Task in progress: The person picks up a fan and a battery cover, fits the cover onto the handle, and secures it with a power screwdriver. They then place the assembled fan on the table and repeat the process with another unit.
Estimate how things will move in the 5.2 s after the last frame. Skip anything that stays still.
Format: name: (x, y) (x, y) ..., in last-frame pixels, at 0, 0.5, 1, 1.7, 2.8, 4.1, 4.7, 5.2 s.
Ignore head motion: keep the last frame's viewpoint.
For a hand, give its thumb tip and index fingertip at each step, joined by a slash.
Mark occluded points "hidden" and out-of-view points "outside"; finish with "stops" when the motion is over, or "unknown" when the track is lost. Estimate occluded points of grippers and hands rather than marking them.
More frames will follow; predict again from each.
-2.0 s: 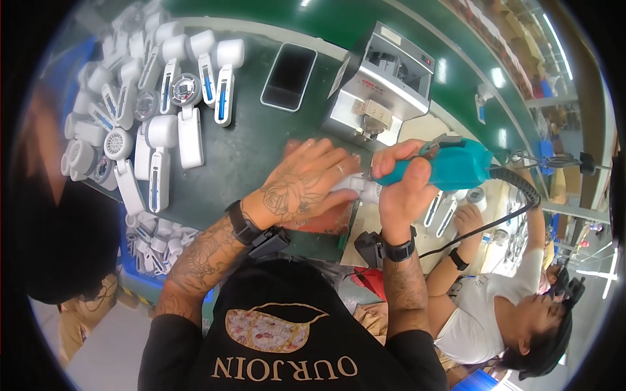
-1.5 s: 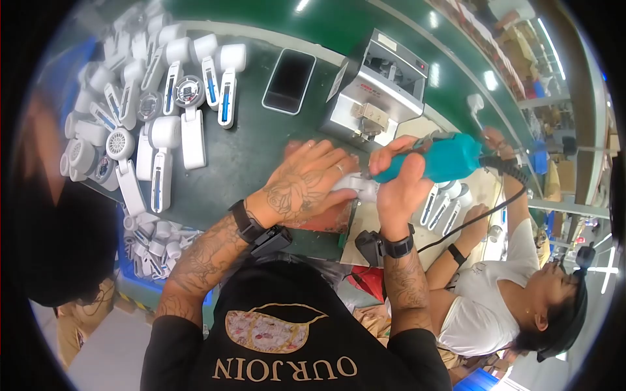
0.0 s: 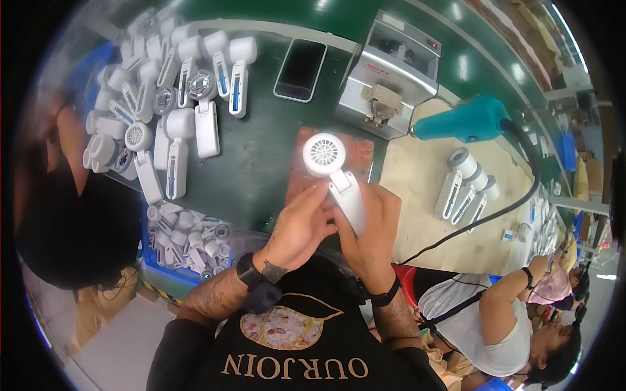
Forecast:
teal power screwdriver: (462, 121) (462, 121) (462, 121) (462, 121) (462, 121) (462, 121) (462, 121) (458, 174)
white handheld fan: (336, 178) (336, 184) (370, 266) (508, 196) (518, 195) hidden hidden hidden
white battery cover: (350, 202) (370, 224) (387, 281) hidden (389, 196) (374, 224) (502, 217) (502, 217)
left hand: (321, 184)/(340, 177) (328, 188)/(352, 181) (362, 287)/(383, 239) (333, 185)/(338, 177) (335, 187)/(338, 183) (329, 180)/(332, 181) (329, 179)/(331, 178) (375, 169)/(376, 160)
right hand: (341, 214)/(361, 180) (359, 222)/(377, 204) (365, 290)/(383, 260) (516, 197)/(508, 196) (391, 210)/(396, 194) (391, 235)/(388, 224) (453, 299)/(455, 288) (422, 168)/(453, 151)

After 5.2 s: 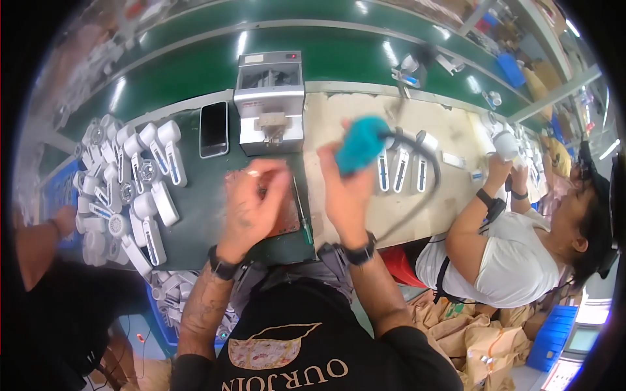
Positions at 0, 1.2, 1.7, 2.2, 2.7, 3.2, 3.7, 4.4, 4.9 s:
teal power screwdriver: (360, 145) (362, 157) (297, 81) (302, 119) (295, 122) (296, 90) (306, 137) (320, 146) (351, 202)
white handheld fan: (383, 166) (285, 189) (278, 181) (278, 183) (276, 182) (277, 182) (275, 183) (275, 186) (89, 182)
left hand: (284, 178)/(283, 171) (285, 192)/(282, 177) (290, 194)/(282, 167) (289, 194)/(282, 167) (288, 194)/(280, 166) (281, 189)/(280, 170) (280, 188)/(280, 168) (285, 197)/(280, 178) (96, 181)/(93, 175)
right hand: (323, 157)/(348, 129) (372, 160)/(341, 140) (275, 80)/(273, 90) (289, 125)/(288, 124) (284, 129)/(287, 138) (274, 87)/(277, 92) (302, 140)/(295, 137) (320, 150)/(312, 151) (382, 199)/(348, 184)

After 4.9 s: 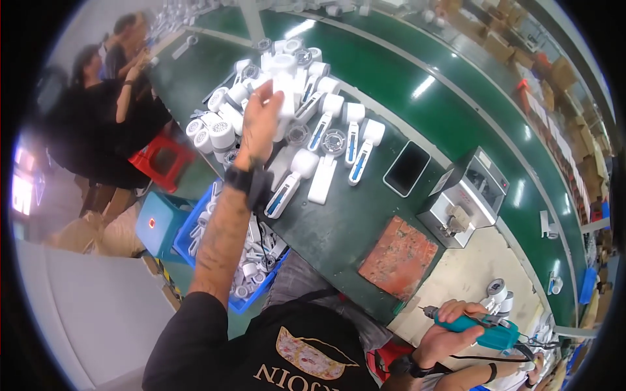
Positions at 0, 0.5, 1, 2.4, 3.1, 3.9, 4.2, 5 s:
teal power screwdriver: (479, 328) (474, 346) (476, 362) (491, 241) stops
white handheld fan: (492, 300) (492, 300) (484, 295) (411, 281) (410, 282) (405, 282) (409, 283) (396, 273)
white battery cover: hidden hidden hidden (427, 318) (402, 324) (418, 308) (412, 304) (398, 295)
left hand: (287, 95)/(282, 85) (474, 289)/(478, 275) (478, 301)/(480, 287) (403, 277)/(419, 284) (400, 274)/(418, 281) (407, 299)/(415, 283) (401, 287)/(416, 282) (399, 281)/(411, 271)
right hand: (483, 335)/(471, 308) (446, 346)/(443, 318) (450, 358)/(451, 334) (406, 318)/(444, 307) (395, 327)/(428, 301) (410, 313)/(434, 295) (403, 307)/(424, 288) (389, 315)/(422, 297)

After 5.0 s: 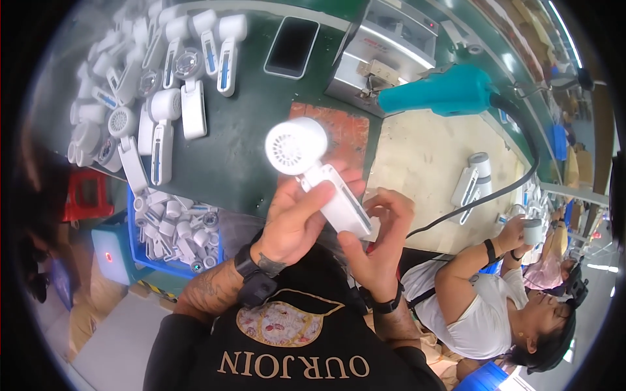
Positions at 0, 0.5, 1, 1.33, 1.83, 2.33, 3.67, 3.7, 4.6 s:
teal power screwdriver: (440, 93) (440, 93) (441, 89) (470, 166) (480, 187) (453, 159) (459, 165) (459, 166) (482, 142)
white handheld fan: (318, 178) (306, 166) (327, 152) (352, 165) (357, 162) (349, 166) (350, 166) (350, 166) (360, 158)
white battery cover: (338, 203) (325, 200) hidden hidden hidden hidden hidden hidden hidden
left hand: (329, 186)/(342, 165) (310, 171)/(325, 149) (330, 166)/(327, 139) (349, 174)/(356, 148) (348, 170)/(342, 157) (348, 173)/(338, 159) (351, 173)/(343, 157) (351, 173)/(343, 158) (353, 163)/(359, 135)
right hand: (339, 233)/(372, 193) (330, 222)/(335, 216) (417, 98)/(430, 78) (461, 160)/(457, 131) (506, 209)/(454, 137) (460, 166)/(409, 118) (451, 170)/(406, 115) (452, 170)/(407, 115) (494, 138)/(440, 105)

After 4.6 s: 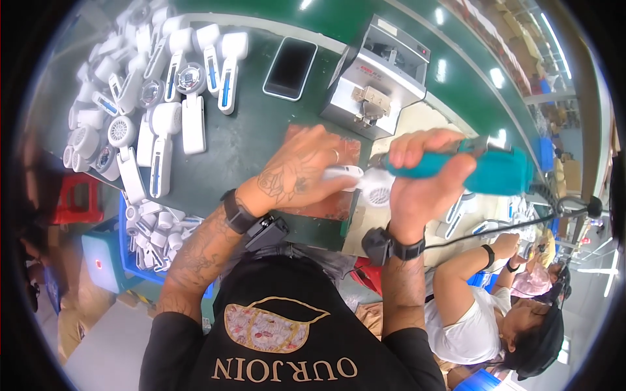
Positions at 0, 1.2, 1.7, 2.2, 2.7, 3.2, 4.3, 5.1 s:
teal power screwdriver: (465, 168) (439, 138) (439, 136) (442, 126) (445, 109) (442, 160) (442, 242) (429, 274)
white handheld fan: (352, 179) (352, 169) (350, 169) (354, 168) (352, 168) (352, 166) (124, 61) hidden
left hand: (345, 184)/(352, 158) (346, 181)/(355, 148) (346, 181)/(355, 148) (346, 177)/(356, 147) (341, 171)/(352, 150) (341, 171)/(354, 148) (123, 70)/(122, 59) (460, 205)/(451, 187)
right hand: (476, 165)/(428, 134) (430, 128)/(403, 121) (426, 124)/(399, 125) (429, 102)/(402, 110) (436, 89)/(410, 95) (428, 151)/(401, 139) (451, 252)/(424, 216) (412, 283)/(405, 243)

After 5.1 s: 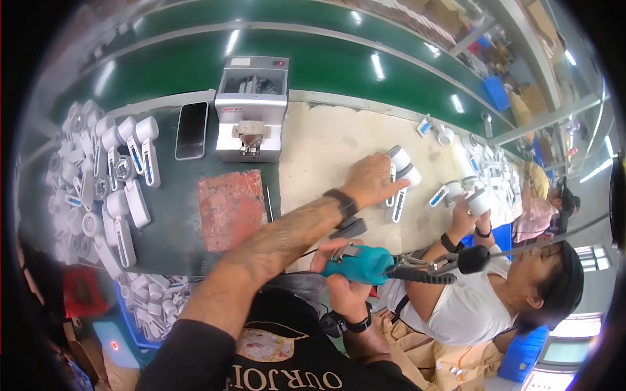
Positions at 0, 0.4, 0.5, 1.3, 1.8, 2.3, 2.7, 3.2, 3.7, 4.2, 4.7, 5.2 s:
teal power screwdriver: (358, 265) (386, 228) (384, 209) (280, 91) (303, 136) (291, 142) (296, 117) (290, 114) (300, 162) (303, 157) (358, 219) (365, 231)
white handheld fan: (393, 172) (363, 165) (343, 175) (260, 196) (261, 195) (260, 196) (259, 196) (259, 196) (257, 196) (255, 193) (162, 171) hidden
left hand: (400, 182)/(384, 170) (361, 172)/(354, 161) (339, 182)/(335, 169) (259, 205)/(260, 181) (260, 205)/(259, 177) (259, 206)/(257, 177) (256, 204)/(255, 177) (254, 202)/(257, 178) (252, 203)/(255, 178) (252, 201)/(254, 176) (160, 191)/(152, 170) (67, 170)/(64, 161)
right hand: (331, 280)/(326, 243) (364, 229)/(363, 209) (364, 211)/(364, 194) (258, 86)/(256, 95) (277, 131)/(273, 131) (264, 144)/(266, 151) (266, 113)/(264, 118) (264, 112)/(261, 122) (274, 165)/(272, 161) (273, 162)/(273, 166) (381, 217)/(333, 198) (337, 233)/(327, 217)

